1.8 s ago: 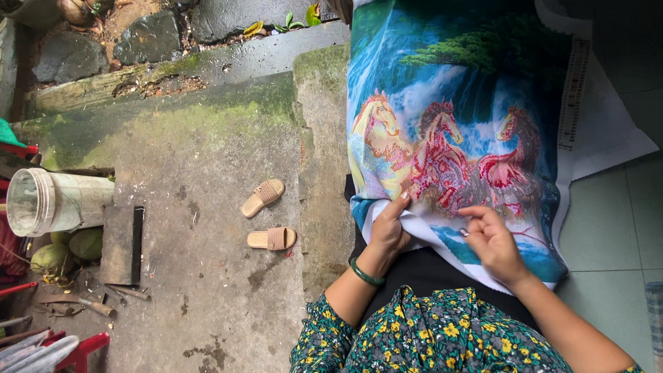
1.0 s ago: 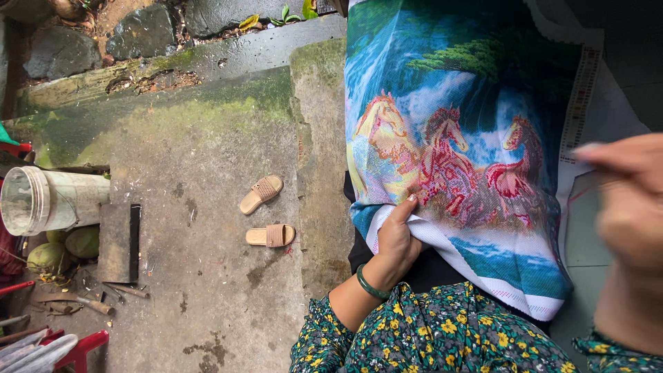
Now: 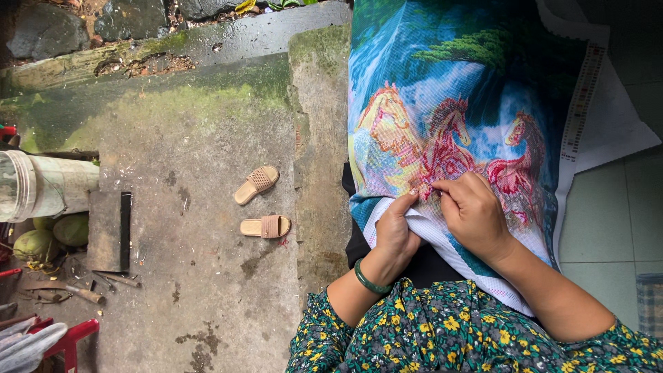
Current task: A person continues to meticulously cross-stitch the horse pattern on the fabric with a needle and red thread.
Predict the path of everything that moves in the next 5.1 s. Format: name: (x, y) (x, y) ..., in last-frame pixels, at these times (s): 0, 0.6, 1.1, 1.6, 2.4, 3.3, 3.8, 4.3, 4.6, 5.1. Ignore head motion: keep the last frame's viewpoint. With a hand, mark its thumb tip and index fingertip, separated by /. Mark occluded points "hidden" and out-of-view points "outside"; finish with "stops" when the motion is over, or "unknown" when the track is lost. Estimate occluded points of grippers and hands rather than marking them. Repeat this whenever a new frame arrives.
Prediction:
needle with red thread: (428, 186) (426, 185) (421, 180) (421, 179) (421, 179) (428, 183) (424, 187) (424, 187) (430, 189) (426, 203)
right hand: (444, 192)/(435, 184) (443, 192)/(434, 184) (445, 169)/(427, 176) (442, 166)/(428, 176) (443, 167)/(427, 177) (447, 181)/(431, 181) (441, 191)/(428, 186) (443, 189)/(427, 184) (444, 192)/(432, 184) (435, 208)/(434, 200)

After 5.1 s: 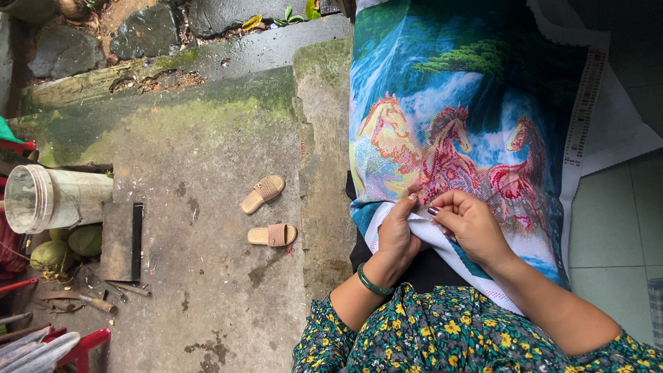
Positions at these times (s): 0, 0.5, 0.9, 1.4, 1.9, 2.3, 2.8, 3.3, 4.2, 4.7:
needle with red thread: (426, 208) (426, 208) (426, 207) (426, 208) (427, 208) (427, 207) (427, 207) (437, 196) (432, 195) (431, 195)
right hand: (435, 213)/(434, 205) (434, 214)/(431, 205) (432, 211)/(430, 202) (432, 212)/(430, 204) (433, 212)/(432, 204) (432, 212)/(432, 204) (434, 212)/(434, 203) (452, 201)/(442, 192) (447, 199)/(436, 196) (447, 199)/(436, 197)

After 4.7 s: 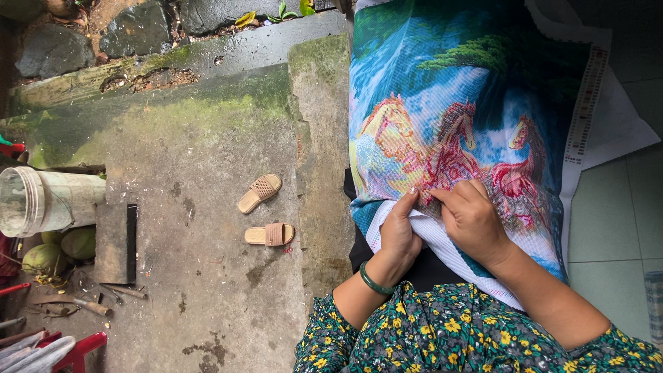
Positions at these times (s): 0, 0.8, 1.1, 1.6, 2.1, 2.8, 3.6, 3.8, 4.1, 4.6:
needle with red thread: (428, 193) (427, 193) (427, 193) (429, 194) (431, 197) (430, 200) (428, 203) (426, 204) stops
right hand: (444, 196)/(433, 194) (444, 198)/(432, 192) (444, 198)/(432, 194) (445, 197)/(434, 193) (444, 200)/(435, 196) (442, 201)/(436, 197) (438, 207)/(433, 203) (432, 210)/(430, 202) (427, 209)/(427, 203) (427, 209)/(427, 201)

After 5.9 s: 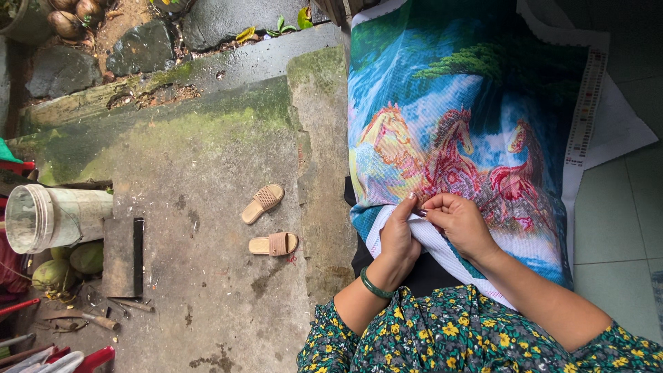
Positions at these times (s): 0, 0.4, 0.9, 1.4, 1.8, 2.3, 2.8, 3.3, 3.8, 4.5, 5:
needle with red thread: (418, 210) (418, 209) (420, 209) (420, 208) (420, 208) (420, 207) (421, 205) (421, 205) (421, 205) (449, 194) (415, 190)
right hand: (424, 213)/(423, 206) (425, 213)/(423, 207) (424, 210)/(422, 204) (428, 209)/(423, 204) (428, 210)/(424, 203) (428, 210)/(424, 202) (430, 208)/(425, 201) (431, 209)/(425, 201) (430, 205)/(426, 200) (455, 193)/(451, 189) (425, 192)/(415, 184)

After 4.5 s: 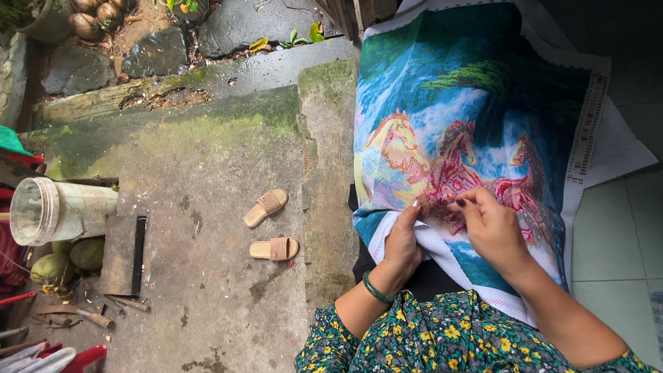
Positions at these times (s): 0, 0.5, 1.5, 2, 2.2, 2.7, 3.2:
needle with red thread: (454, 201) (421, 196) (565, 135) (514, 161) (496, 169) (457, 188) (440, 205)
left hand: (420, 199)/(428, 196) (416, 201)/(426, 193) (415, 205)/(423, 195) (416, 200)/(427, 196) (415, 198)/(426, 194) (429, 202)/(434, 195) (433, 197)/(436, 193)
right hand: (460, 200)/(456, 196) (431, 199)/(421, 191) (621, 101)/(609, 101) unknown

